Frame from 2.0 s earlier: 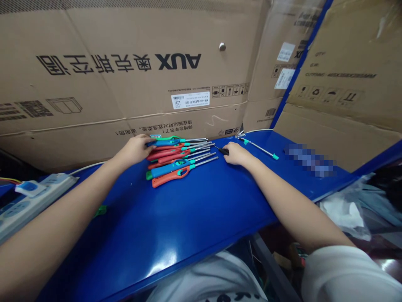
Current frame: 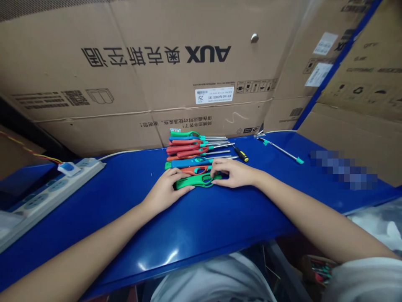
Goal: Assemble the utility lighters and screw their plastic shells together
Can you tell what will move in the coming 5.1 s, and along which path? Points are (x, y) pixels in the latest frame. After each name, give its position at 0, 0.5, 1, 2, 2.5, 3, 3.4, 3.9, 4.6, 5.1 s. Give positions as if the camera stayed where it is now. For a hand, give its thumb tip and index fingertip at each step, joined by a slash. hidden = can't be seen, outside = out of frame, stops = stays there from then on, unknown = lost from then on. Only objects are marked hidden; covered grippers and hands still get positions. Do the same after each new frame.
green lighter shell base half: (196, 181) (199, 179) (209, 197) (206, 198) (202, 195) (191, 196) stops
metal nozzle tube with teal tip: (283, 151) (283, 151) (283, 151) (275, 146) (270, 145) (262, 145) (222, 174) (225, 188) (223, 190) (222, 190)
left hand: (194, 187)/(193, 178) (189, 184)/(192, 172) (191, 186)/(193, 172) (200, 204)/(202, 198) (194, 201)/(196, 196) (186, 198)/(187, 189) (191, 191)/(195, 171) (193, 187)/(194, 184) (191, 192)/(197, 192) (192, 193)/(195, 193)
right hand: (215, 183)/(212, 180) (215, 172)/(215, 172) (221, 186)/(227, 186) (274, 150)/(278, 149) unknown

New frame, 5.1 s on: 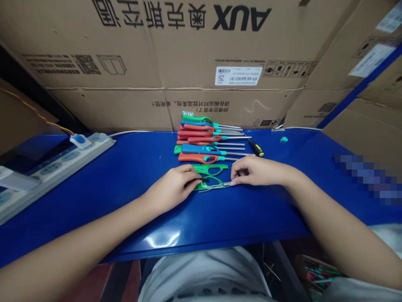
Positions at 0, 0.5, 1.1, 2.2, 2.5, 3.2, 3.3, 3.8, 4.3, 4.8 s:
left hand: (201, 181)/(204, 182) (200, 181)/(202, 183) (200, 182)/(201, 184) (197, 182)/(198, 187) (191, 185)/(193, 187) (193, 191)/(202, 187) (193, 191)/(202, 189) (192, 192)/(201, 190) (193, 192)/(202, 191) (195, 195)/(205, 192)
right hand: (230, 186)/(234, 184) (230, 181)/(234, 183) (232, 183)/(234, 182) (223, 184)/(233, 180) (222, 184)/(232, 181) (209, 186)/(210, 186) (211, 180)/(213, 181) (215, 185)/(217, 186) (217, 185)/(213, 186) (218, 186)/(214, 187)

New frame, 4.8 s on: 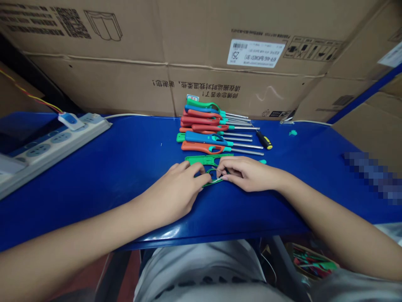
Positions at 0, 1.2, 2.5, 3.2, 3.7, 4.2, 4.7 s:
right hand: (224, 178)/(219, 179) (223, 177)/(219, 179) (227, 179)/(226, 181) (226, 179)/(224, 181) (225, 179)/(224, 180) (225, 178)/(224, 180) (225, 179)/(226, 185)

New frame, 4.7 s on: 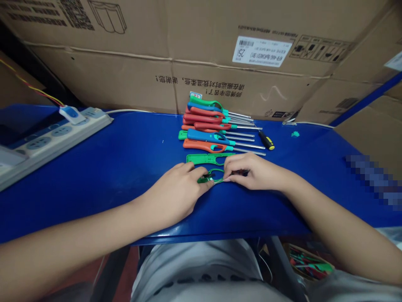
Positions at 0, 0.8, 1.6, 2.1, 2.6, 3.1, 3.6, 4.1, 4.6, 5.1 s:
metal nozzle tube with teal tip: (239, 174) (240, 176) (240, 177) (254, 172) (248, 176) (263, 174) stops
small teal plastic trigger: (295, 134) (295, 134) (295, 134) (295, 134) (295, 134) (295, 134) (297, 133) (296, 121) (232, 169) (228, 168)
left hand: (198, 189)/(213, 183) (199, 192)/(211, 182) (201, 187)/(208, 171) (208, 187)/(215, 174) (206, 188)/(222, 184) (205, 186)/(221, 185) (204, 185)/(219, 179) (207, 180)/(219, 170) (213, 179)/(218, 171) (212, 181)/(217, 173)
right hand: (227, 178)/(227, 184) (228, 184)/(225, 184) (227, 182)/(226, 184) (221, 175)/(222, 180) (232, 188)/(230, 185) (243, 160)/(240, 163) (294, 138)/(293, 131) (299, 125)/(294, 120) (234, 165)/(231, 170) (227, 171)/(226, 168)

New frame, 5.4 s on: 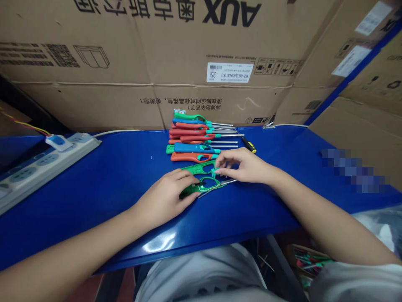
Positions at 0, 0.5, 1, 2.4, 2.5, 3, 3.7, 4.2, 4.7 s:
metal nozzle tube with teal tip: (231, 180) (231, 180) (231, 180) (230, 172) (230, 173) (230, 173) (232, 170) stops
small teal plastic trigger: (214, 172) (207, 182) (203, 184) (204, 183) (203, 183) (205, 184) (205, 180) (207, 184) (207, 184)
left hand: (198, 193)/(201, 186) (198, 193)/(199, 186) (198, 194)/(199, 187) (201, 192)/(202, 183) (203, 191)/(203, 185) (203, 186)/(201, 188) (197, 184)/(200, 184) (196, 183)/(201, 181) (197, 195)/(206, 182)
right hand: (215, 174)/(217, 172) (217, 183)/(214, 183) (213, 185)/(212, 188) (210, 188)/(202, 174) (210, 188)/(200, 175) (210, 189)/(196, 176) (211, 185)/(203, 177) (220, 158)/(214, 148) (268, 134)/(271, 127)

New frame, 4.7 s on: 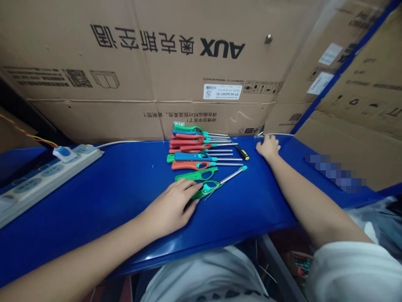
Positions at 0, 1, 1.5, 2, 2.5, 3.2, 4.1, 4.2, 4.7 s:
metal nozzle tube with teal tip: (233, 175) (234, 179) (234, 180) (231, 184) (228, 187) (238, 182) stops
small piezo igniter with wire: (259, 135) (220, 169) (202, 184) (202, 186) (203, 186) (201, 182) (203, 186) stops
left hand: (198, 200)/(206, 187) (204, 189)/(204, 168) (198, 182)/(201, 186) (200, 184)/(202, 187) (201, 185)/(204, 186) (198, 181)/(200, 184) (202, 186)/(204, 184) stops
right hand: (259, 143)/(262, 136) (209, 182)/(205, 182) (227, 184)/(224, 184) (229, 185)/(227, 189) (231, 189)/(233, 191) (212, 196)/(210, 194) (212, 184)/(212, 186) stops

